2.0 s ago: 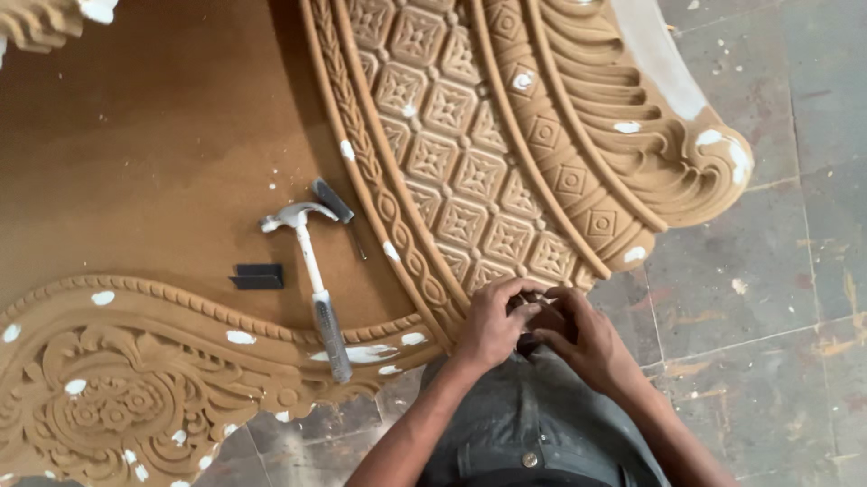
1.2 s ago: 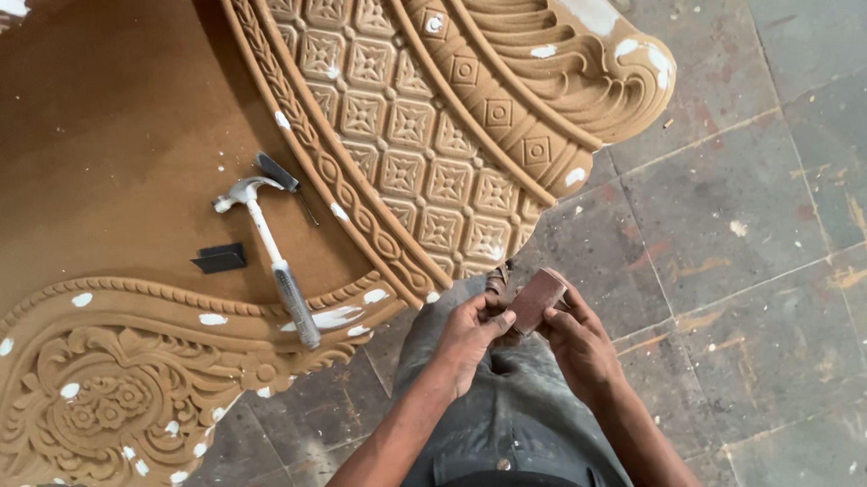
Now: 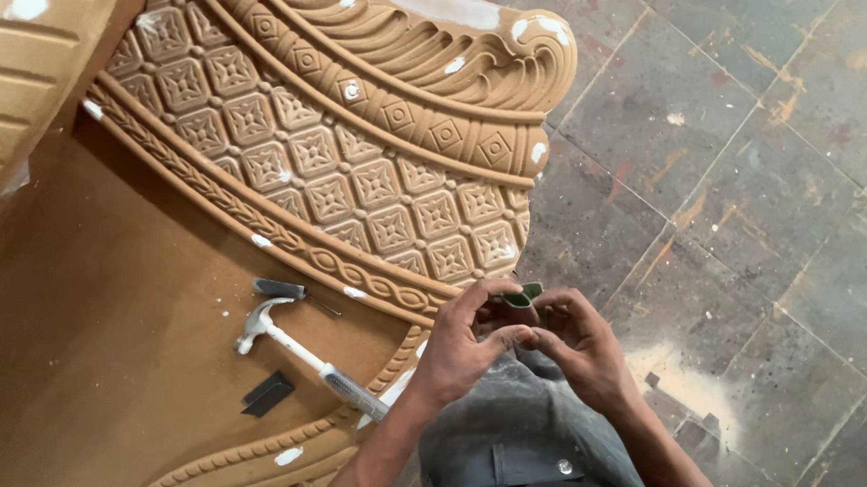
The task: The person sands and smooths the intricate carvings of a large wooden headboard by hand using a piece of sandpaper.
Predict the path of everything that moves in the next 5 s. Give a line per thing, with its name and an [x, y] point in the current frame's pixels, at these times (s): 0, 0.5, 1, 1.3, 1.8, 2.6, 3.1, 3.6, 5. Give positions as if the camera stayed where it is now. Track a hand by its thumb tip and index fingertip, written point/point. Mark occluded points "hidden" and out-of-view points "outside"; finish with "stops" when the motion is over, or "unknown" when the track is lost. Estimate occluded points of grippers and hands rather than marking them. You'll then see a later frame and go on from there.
folded reddish-brown sandpaper with green backing: [519, 307] [533, 323] [516, 328] [532, 318] [550, 316] [547, 307] [531, 304] [526, 288] [509, 187]
left hand: [526, 334]/[518, 294] [522, 340]/[529, 298] [529, 326]/[545, 300] [534, 327]/[547, 302] [548, 326]/[536, 277] [547, 328]/[543, 269] [535, 317]/[526, 291] [518, 290]/[507, 274] [456, 197]/[459, 176]
right hand: [529, 332]/[531, 303] [528, 345]/[517, 320] [528, 336]/[526, 310] [538, 339]/[526, 308] [542, 333]/[556, 313] [549, 333]/[545, 298] [530, 325]/[527, 299] [518, 299]/[522, 293] [504, 188]/[509, 187]

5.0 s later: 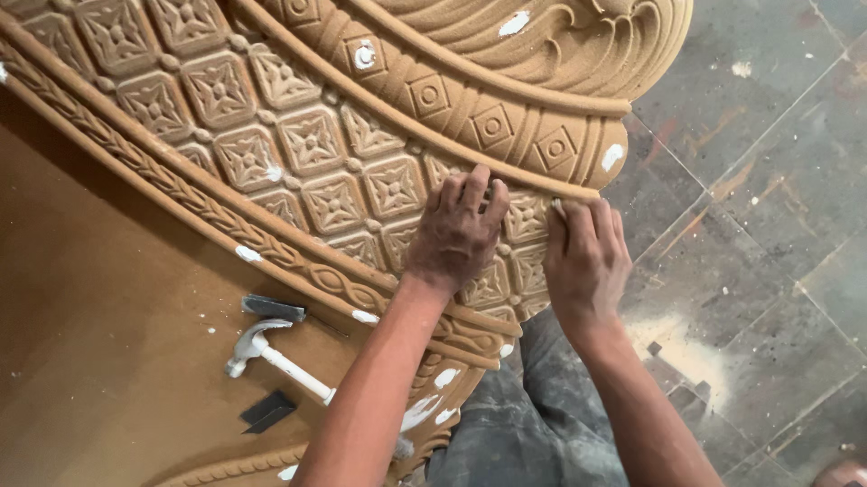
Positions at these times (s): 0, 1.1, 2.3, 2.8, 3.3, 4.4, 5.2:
folded reddish-brown sandpaper with green backing: [561, 210] [563, 241] [568, 266] [569, 286] [578, 254] [561, 249] [574, 291]
right hand: [555, 210]/[562, 210] [564, 234]/[582, 245] [558, 257]/[568, 271] [560, 278]/[568, 288] [567, 246]/[582, 266] [550, 245]/[563, 249] [564, 284]/[575, 292]

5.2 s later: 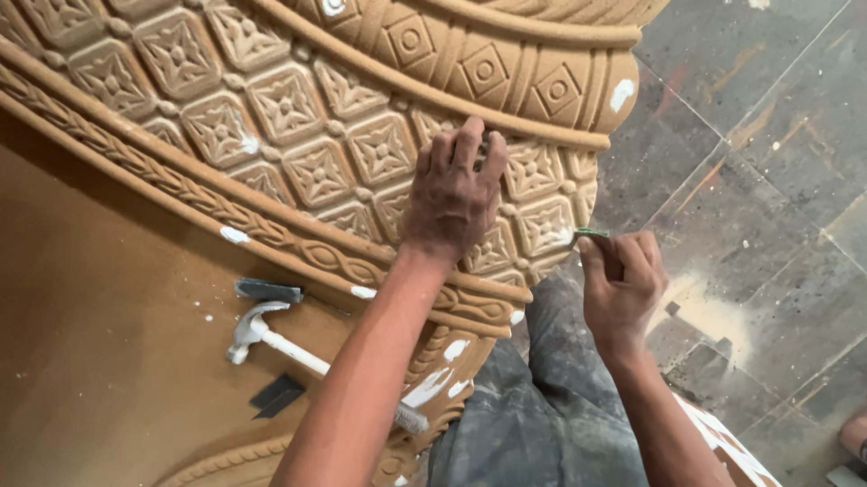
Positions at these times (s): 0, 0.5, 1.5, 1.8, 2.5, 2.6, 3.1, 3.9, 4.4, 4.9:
folded reddish-brown sandpaper with green backing: [596, 245] [608, 223] [532, 294] [531, 286] [521, 234] [525, 251] [522, 220] [529, 218] [511, 211] [545, 240]
left hand: [492, 163]/[495, 132] [492, 171]/[496, 137] [489, 161]/[493, 136] [483, 166]/[487, 133] [467, 216]/[482, 174] [460, 219]/[479, 175] [464, 218]/[482, 173] [469, 216]/[487, 170] stops
right hand: [584, 239]/[598, 246] [592, 217]/[606, 225] [526, 293]/[531, 293] [524, 282]/[531, 284] [514, 232]/[524, 241] [519, 245]/[528, 251] [514, 212]/[520, 227] [523, 220]/[530, 217] [501, 206]/[512, 205] [528, 233]/[543, 242]

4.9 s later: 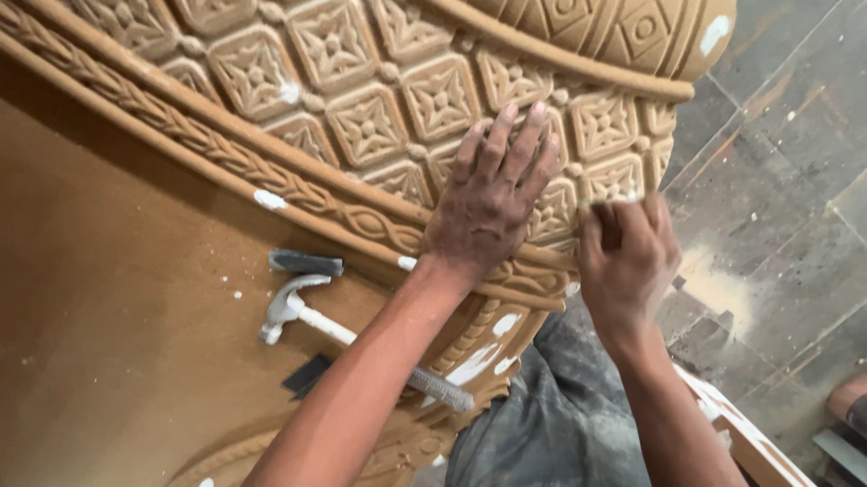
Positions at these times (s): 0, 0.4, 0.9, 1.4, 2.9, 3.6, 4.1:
folded reddish-brown sandpaper with green backing: [604, 216] [596, 208] [601, 185] [601, 233] [586, 109] [581, 107] [586, 126]
right hand: [586, 210]/[601, 219] [582, 200]/[594, 210] [590, 175]/[596, 179] [589, 227]/[598, 218] [574, 101]/[587, 122] [569, 104]/[580, 121] [570, 117]/[582, 127]

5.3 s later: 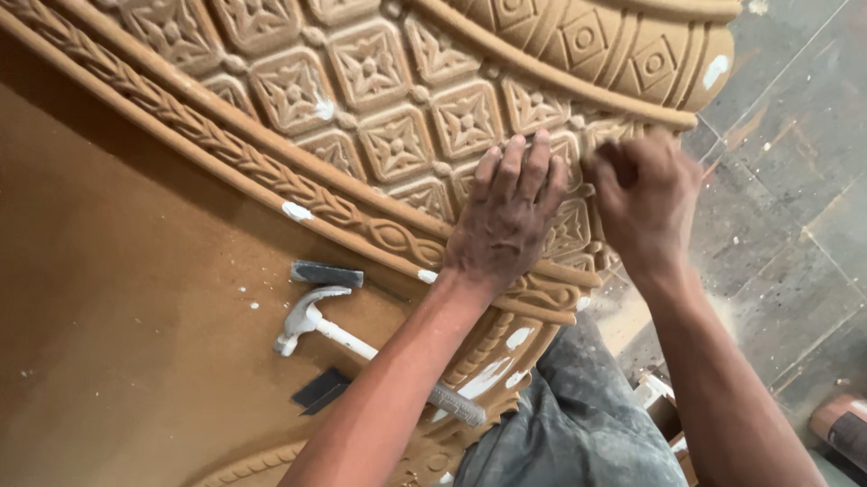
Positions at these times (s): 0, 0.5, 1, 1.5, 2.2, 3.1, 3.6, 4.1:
folded reddish-brown sandpaper with green backing: [607, 160] [612, 133] [626, 163] [606, 205] [485, 231] [519, 188] [518, 176] [516, 186]
left hand: [544, 199]/[555, 153] [545, 199]/[555, 157] [545, 197]/[556, 155] [543, 197]/[558, 155] [521, 227]/[496, 212] [526, 180]/[512, 182] stops
right hand: [592, 156]/[613, 174] [601, 130]/[627, 159] [610, 166]/[639, 179] [591, 200]/[607, 197] [518, 309]/[512, 250] [525, 40]/outside [524, 40]/outside [530, 26]/outside

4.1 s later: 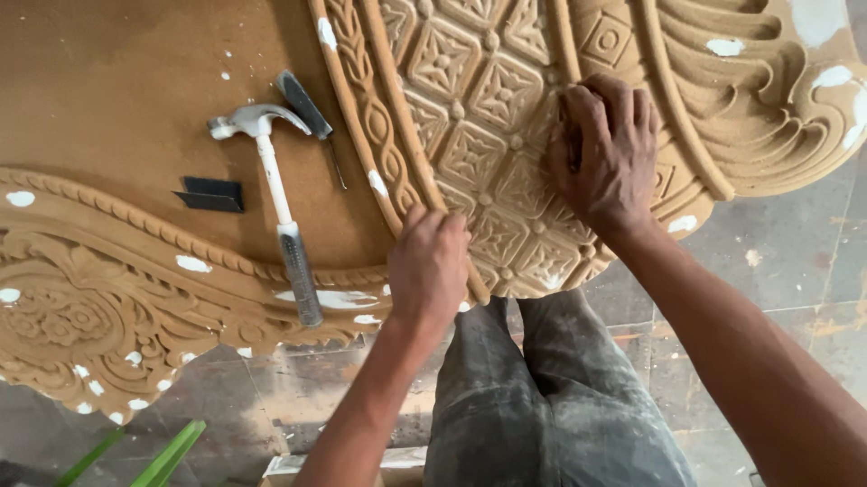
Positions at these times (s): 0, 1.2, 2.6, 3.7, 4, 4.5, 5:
folded reddish-brown sandpaper with green backing: [459, 221] [483, 235] hidden hidden [501, 169] [500, 199] [538, 171]
left hand: [467, 222]/[461, 216] [482, 234]/[477, 223] [471, 249]/[470, 232] [486, 198]/[483, 185] [498, 183]/[495, 172] [498, 200]/[496, 183] [519, 180]/[520, 165]

